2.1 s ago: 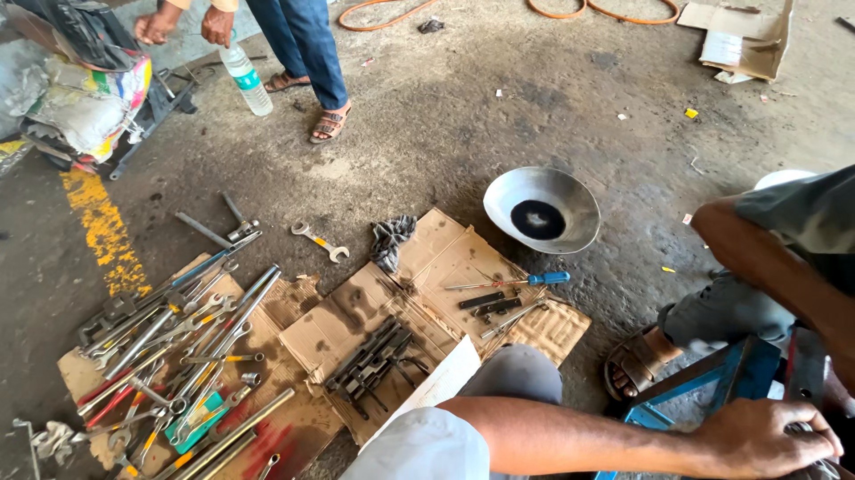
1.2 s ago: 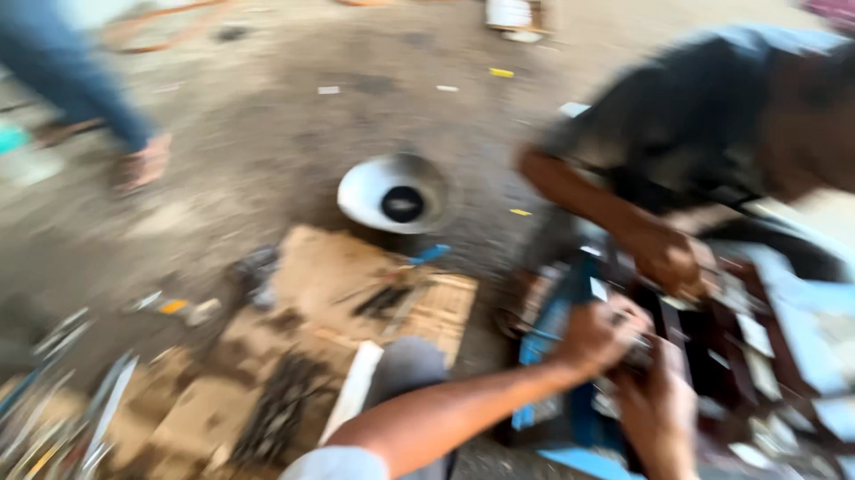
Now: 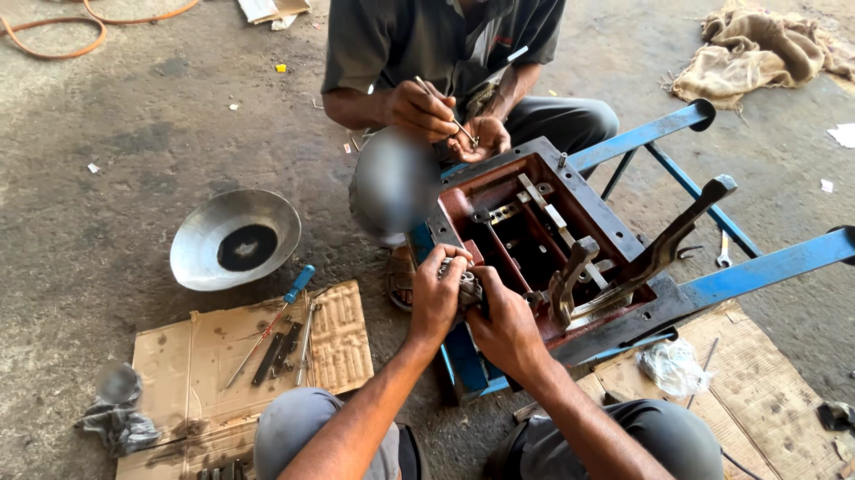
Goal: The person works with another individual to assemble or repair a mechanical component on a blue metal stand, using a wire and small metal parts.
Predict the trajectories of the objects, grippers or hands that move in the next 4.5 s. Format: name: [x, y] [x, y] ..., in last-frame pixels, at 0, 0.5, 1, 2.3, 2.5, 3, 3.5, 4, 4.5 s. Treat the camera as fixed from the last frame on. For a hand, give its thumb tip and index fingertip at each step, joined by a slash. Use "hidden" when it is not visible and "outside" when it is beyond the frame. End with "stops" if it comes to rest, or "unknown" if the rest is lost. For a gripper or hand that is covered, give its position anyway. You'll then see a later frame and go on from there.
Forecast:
small grey-white rag: [465, 283] [464, 280] [475, 286] [502, 275] [503, 281] stops
left hand: [461, 258]/[468, 260] [461, 257]/[467, 259] [472, 250]/[475, 252] [506, 255]/[511, 250] [506, 258]/[512, 253] [506, 262]/[512, 259] stops
right hand: [475, 308]/[471, 270] [473, 307]/[470, 271] [594, 364]/[572, 351] [612, 223]/[592, 208] [612, 228]/[591, 212] [610, 232]/[588, 217] stops

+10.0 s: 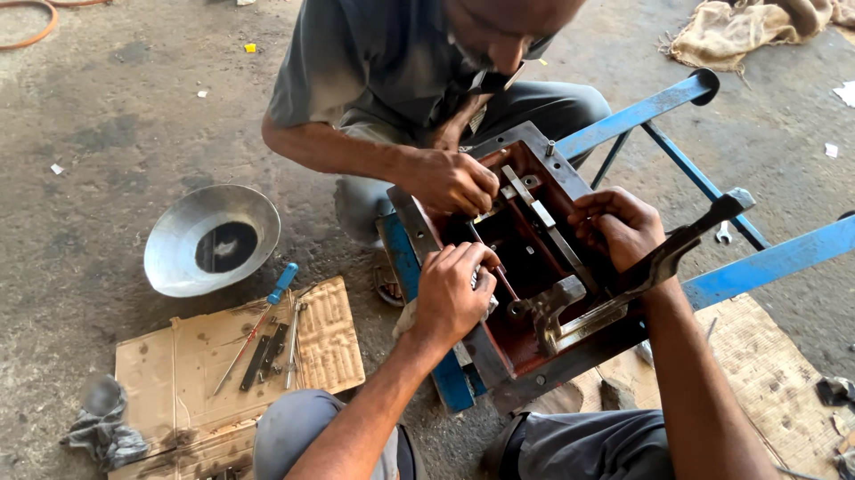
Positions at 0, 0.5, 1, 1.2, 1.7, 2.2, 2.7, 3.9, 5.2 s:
small grey-white rag: [482, 288] [480, 292] [480, 293] [482, 293] [484, 294] [485, 295] [491, 299] [405, 194] outside
left hand: [486, 267]/[490, 265] [485, 270]/[488, 267] [488, 272]/[491, 269] [489, 272]/[492, 270] [492, 273]/[495, 269] [493, 274]/[497, 272] [496, 271]/[504, 268] [508, 128]/[513, 141] outside
right hand: [598, 217]/[581, 204] [599, 221]/[579, 205] [602, 224]/[581, 208] [603, 225]/[582, 208] [605, 227]/[585, 211] [609, 233]/[589, 216] [618, 236]/[598, 219] [684, 255]/[679, 238] outside

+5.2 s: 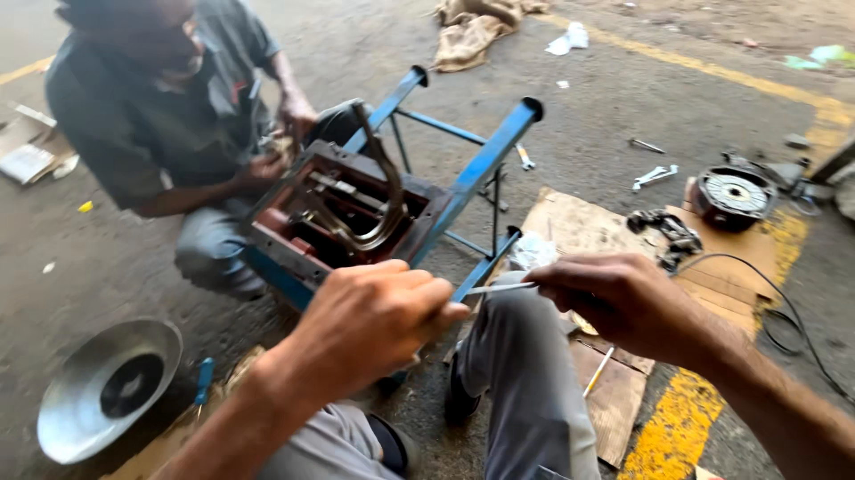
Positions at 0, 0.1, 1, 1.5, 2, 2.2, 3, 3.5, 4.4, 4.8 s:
small grey-white rag: [407, 360] [404, 357] [720, 271] [673, 327] [657, 346] [641, 347] [657, 367] [667, 378] stops
thin metal rod: [501, 287] [535, 286] outside [770, 450] [789, 440] [763, 433] [778, 449] [796, 470] [775, 463] [808, 474]
left hand: [462, 315]/[424, 316] [456, 303]/[429, 300] [803, 233]/[788, 232] [733, 371]/[732, 365] [689, 389]/[712, 370] [677, 387]/[691, 367] [699, 416]/[720, 400] [699, 417]/[722, 406] stops
right hand: [550, 305]/[531, 284] [576, 309]/[562, 290] outside [771, 472]/[779, 455] [778, 465]/[779, 441] [781, 466]/[776, 443] outside/[787, 457] outside outside outside/[796, 475]

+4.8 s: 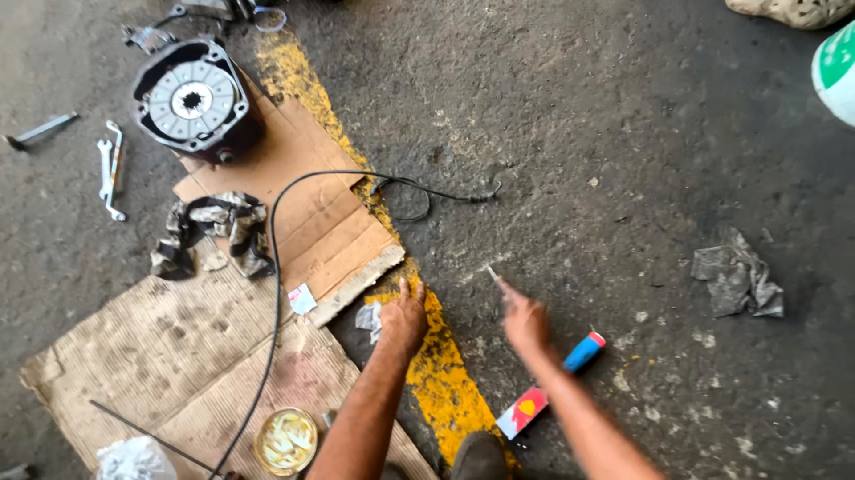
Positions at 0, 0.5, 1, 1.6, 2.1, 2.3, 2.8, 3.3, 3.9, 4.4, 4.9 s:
small grey-white rag: [370, 320] [369, 323] [369, 324] [368, 323] [369, 324] [370, 324] [370, 323] [373, 323] [400, 286] [328, 368] outside
thin metal rod: [493, 275] [501, 279] [484, 284] [479, 289] [487, 287] [477, 291] [507, 269] [513, 268] [472, 280] [363, 415] hidden
left hand: [417, 319]/[421, 282] [415, 317]/[420, 285] [413, 319]/[420, 285] [415, 318]/[420, 284] [413, 316]/[420, 284] [414, 316]/[420, 284] [415, 318]/[419, 283] [415, 318]/[421, 284] [405, 263]/[407, 240] [298, 331]/[296, 323] outside
right hand: [501, 311]/[490, 286] [511, 292]/[506, 282] [510, 301]/[500, 277] [506, 306]/[497, 287] [522, 301]/[507, 278] [520, 303]/[503, 279] [516, 301]/[507, 278] [513, 306]/[500, 292] [495, 305]/[473, 293] [382, 416]/[381, 419] [305, 469]/[319, 472]

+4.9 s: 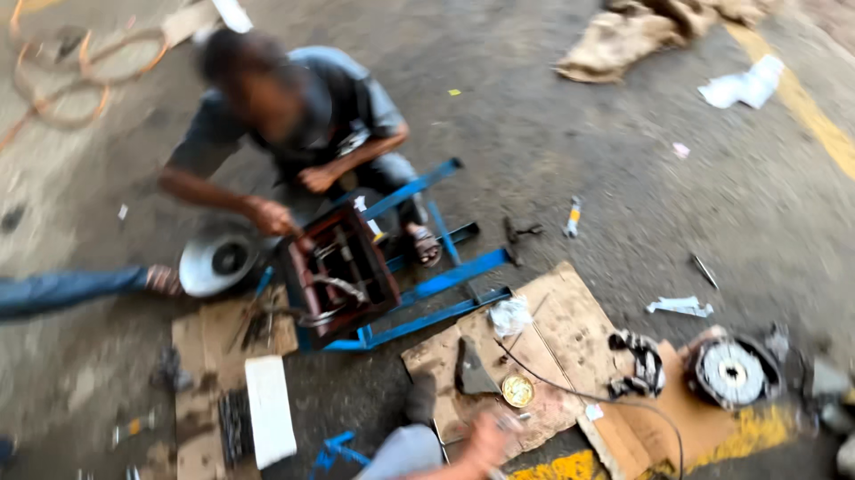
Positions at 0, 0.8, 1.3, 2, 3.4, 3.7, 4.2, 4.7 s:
small grey-white rag: [508, 424] [342, 410] [225, 399] [239, 405] [266, 389] [257, 388] [272, 368] [263, 362]
thin metal rod: hidden hidden hidden [251, 292] [243, 291] [251, 289] [265, 264] [248, 288]
left hand: [521, 428]/[515, 417] [241, 428]/[238, 412] [258, 369]/[248, 356] [264, 350]/[252, 342] [278, 325]/[268, 316] [270, 318]/[266, 318] [291, 310]/[281, 297] [259, 339]/[258, 337]
right hand: [550, 446]/[542, 450] [347, 285]/[348, 279] [252, 307]/[253, 304] [245, 305]/[247, 303] [239, 301]/[244, 299] [243, 300]/[249, 299] [255, 274]/[260, 275] [241, 296]/[242, 294]

